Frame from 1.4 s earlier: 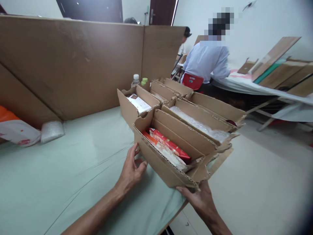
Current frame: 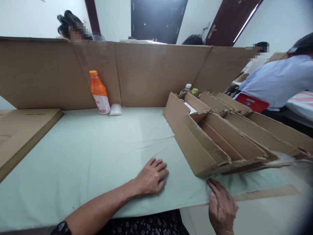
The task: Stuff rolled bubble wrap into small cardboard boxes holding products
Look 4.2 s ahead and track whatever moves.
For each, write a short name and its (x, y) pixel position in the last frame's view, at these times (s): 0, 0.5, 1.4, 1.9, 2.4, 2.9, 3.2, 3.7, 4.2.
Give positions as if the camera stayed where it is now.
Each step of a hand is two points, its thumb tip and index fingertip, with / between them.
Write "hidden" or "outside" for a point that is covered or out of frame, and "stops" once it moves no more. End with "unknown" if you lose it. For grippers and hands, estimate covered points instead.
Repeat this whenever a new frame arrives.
bunch of bubble wrap: hidden hidden hidden hidden (218, 149) (218, 149) (218, 149) (211, 138) (180, 153)
left hand: (165, 183)/(169, 174) (163, 183)/(169, 175) (163, 183)/(170, 175) (163, 183)/(170, 175) (163, 181)/(171, 175) (166, 180)/(173, 174) (165, 179)/(172, 174) (174, 174)/(182, 170) (184, 148)/(182, 153)
right hand: (211, 192)/(206, 181) (213, 194)/(207, 183) (212, 194)/(206, 183) (213, 194)/(206, 183) (217, 198)/(211, 186) (273, 192)/(272, 180) (225, 146)/(222, 148) (220, 138)/(219, 141) (210, 114)/(206, 116)

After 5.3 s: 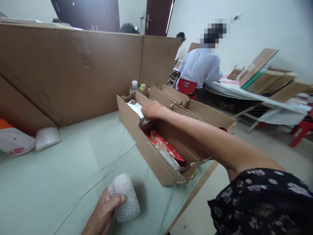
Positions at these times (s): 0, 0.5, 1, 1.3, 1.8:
bunch of bubble wrap: (125, 197) (103, 189) (122, 171) (125, 182) (126, 184)
left hand: (125, 194)/(126, 184) (113, 186)/(115, 176) (122, 170)/(114, 149) (125, 181)/(121, 159) (125, 187)/(122, 171)
right hand: (146, 121)/(144, 117) (150, 97)/(150, 99) (155, 99)/(152, 100) (161, 113)/(157, 112) unknown

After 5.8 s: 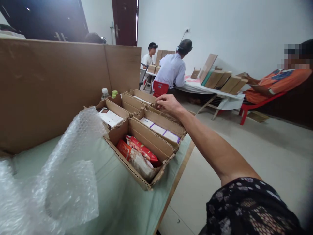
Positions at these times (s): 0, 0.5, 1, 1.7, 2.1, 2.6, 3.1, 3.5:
bunch of bubble wrap: hidden hidden hidden (86, 184) (89, 179) (88, 176) (89, 181) (95, 186)
right hand: (157, 103)/(154, 103) (161, 115)/(161, 114) (147, 106)/(146, 107) (87, 190)/(96, 192) (101, 197)/(101, 196) (124, 116)/(120, 118) (103, 169)/(95, 163) (100, 175)/(95, 173)

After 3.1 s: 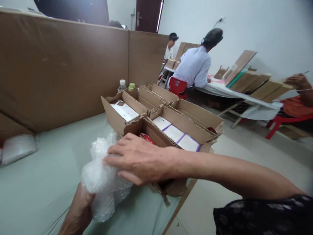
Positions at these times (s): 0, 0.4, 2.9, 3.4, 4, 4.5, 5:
bunch of bubble wrap: (104, 178) (109, 184) (91, 190) (38, 234) outside outside outside
small bubble wrap roll: hidden hidden hidden (116, 85) (42, 134) (62, 127) (62, 127)
left hand: (96, 185)/(102, 169) (107, 176)/(101, 166) (79, 199)/(79, 186) outside/(32, 213) outside outside (17, 189)/(12, 179)
right hand: (120, 168)/(111, 161) (116, 175)/(111, 170) (161, 98)/(165, 102) (88, 76)/(91, 86) (29, 148)/(28, 144) (24, 167)/(27, 152) (32, 157)/(25, 146)

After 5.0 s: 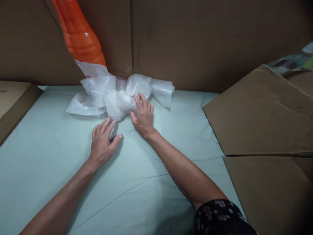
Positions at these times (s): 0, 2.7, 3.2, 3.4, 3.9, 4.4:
open cardboard box with red snack packets: (271, 196) (100, 187) (101, 166) (101, 159) (101, 144) (92, 148)
bunch of bubble wrap: (115, 98) (160, 119) stops
bubble wrap strip: hidden hidden hidden hidden (183, 150) (196, 169)
left hand: (120, 134)/(117, 122) (74, 197)/(76, 187) unknown
right hand: (132, 112)/(131, 98) (168, 196)/(155, 170) unknown

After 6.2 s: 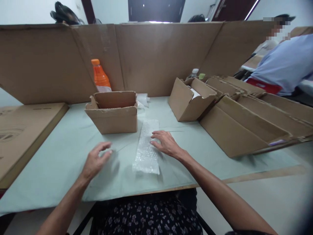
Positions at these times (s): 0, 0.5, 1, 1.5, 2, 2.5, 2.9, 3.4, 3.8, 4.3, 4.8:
open cardboard box with red snack packets: (114, 113) (116, 107) stops
bubble wrap strip: (148, 148) (147, 154) (148, 151) (148, 144) (148, 140) (149, 140) (146, 144) (148, 146) (144, 154) (142, 149) (142, 159)
left hand: (111, 150)/(110, 144) (108, 122)/(102, 120) (134, 179)/(141, 161) (136, 153)/(139, 151) (139, 153)/(141, 145) (142, 151)/(144, 144) (141, 152)/(144, 145) (136, 153)/(131, 145) (140, 149)/(132, 144) (140, 148)/(136, 141) (144, 150)/(135, 139)
right hand: (151, 142)/(149, 139) (135, 120)/(135, 113) (162, 140)/(156, 135) (165, 148)/(161, 142) (155, 156)/(151, 156) (156, 156)/(152, 153) (158, 156)/(154, 150) (154, 153)/(149, 149) (149, 154)/(145, 153) (144, 155)/(143, 151) (148, 152)/(147, 144)

